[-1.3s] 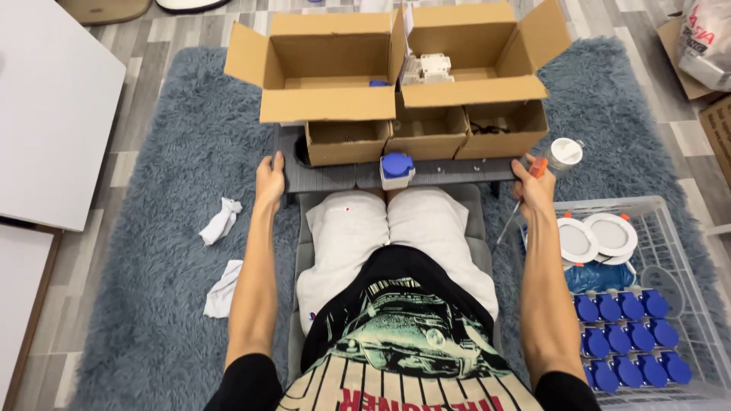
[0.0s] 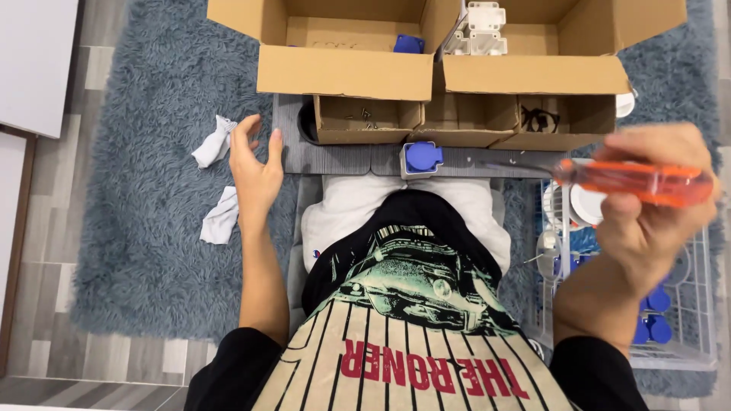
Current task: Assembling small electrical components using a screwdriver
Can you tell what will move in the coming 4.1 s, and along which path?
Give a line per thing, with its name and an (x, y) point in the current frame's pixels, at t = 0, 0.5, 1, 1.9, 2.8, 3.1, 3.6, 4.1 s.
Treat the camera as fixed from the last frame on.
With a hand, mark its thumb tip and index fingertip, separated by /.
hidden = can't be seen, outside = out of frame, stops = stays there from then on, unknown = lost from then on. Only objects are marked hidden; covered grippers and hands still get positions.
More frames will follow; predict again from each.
orange-handled screwdriver: (605, 177) (429, 112) (414, 117) (494, 148) (491, 167) (491, 167) (542, 148) (539, 95)
left hand: (279, 136)/(258, 117) (305, 134)/(293, 114) (319, 144)/(310, 126) (360, 160)/(354, 125) (344, 169)/(352, 161) (351, 168)/(356, 160) (402, 199)/(406, 175) (421, 188)/(410, 149)
right hand: (605, 187)/(609, 143) (424, 117)/(448, 94) (414, 124)/(432, 108) (535, 151)/(553, 133) (540, 170)/(554, 152) (528, 172)/(552, 151) (577, 146)/(644, 97) (550, 89)/(618, 40)

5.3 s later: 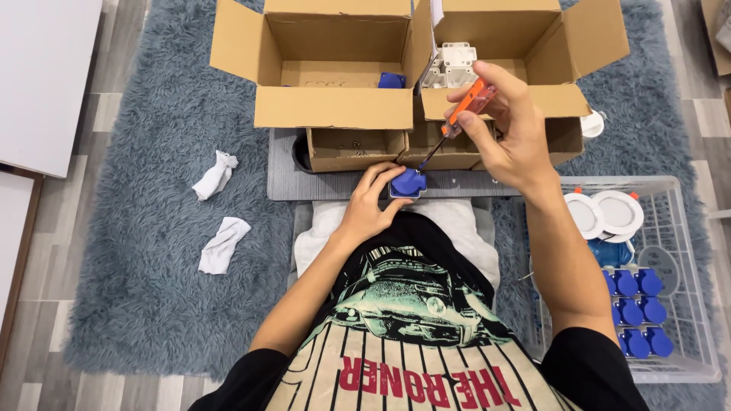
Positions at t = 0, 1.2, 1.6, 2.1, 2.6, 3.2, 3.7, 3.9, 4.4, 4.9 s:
orange-handled screwdriver: (457, 116) (459, 100) (486, 103) (478, 133) (465, 140) (445, 144) (446, 152) (446, 157) (452, 148) (449, 154)
right hand: (459, 117)/(479, 68) (462, 102)/(484, 49) (493, 99)/(532, 58) (482, 132)/(516, 88) (468, 145)/(495, 100) (440, 153)/(450, 104) (434, 161)/(435, 113) (451, 165)/(436, 117) (421, 148)/(440, 105) (443, 166)/(436, 118)

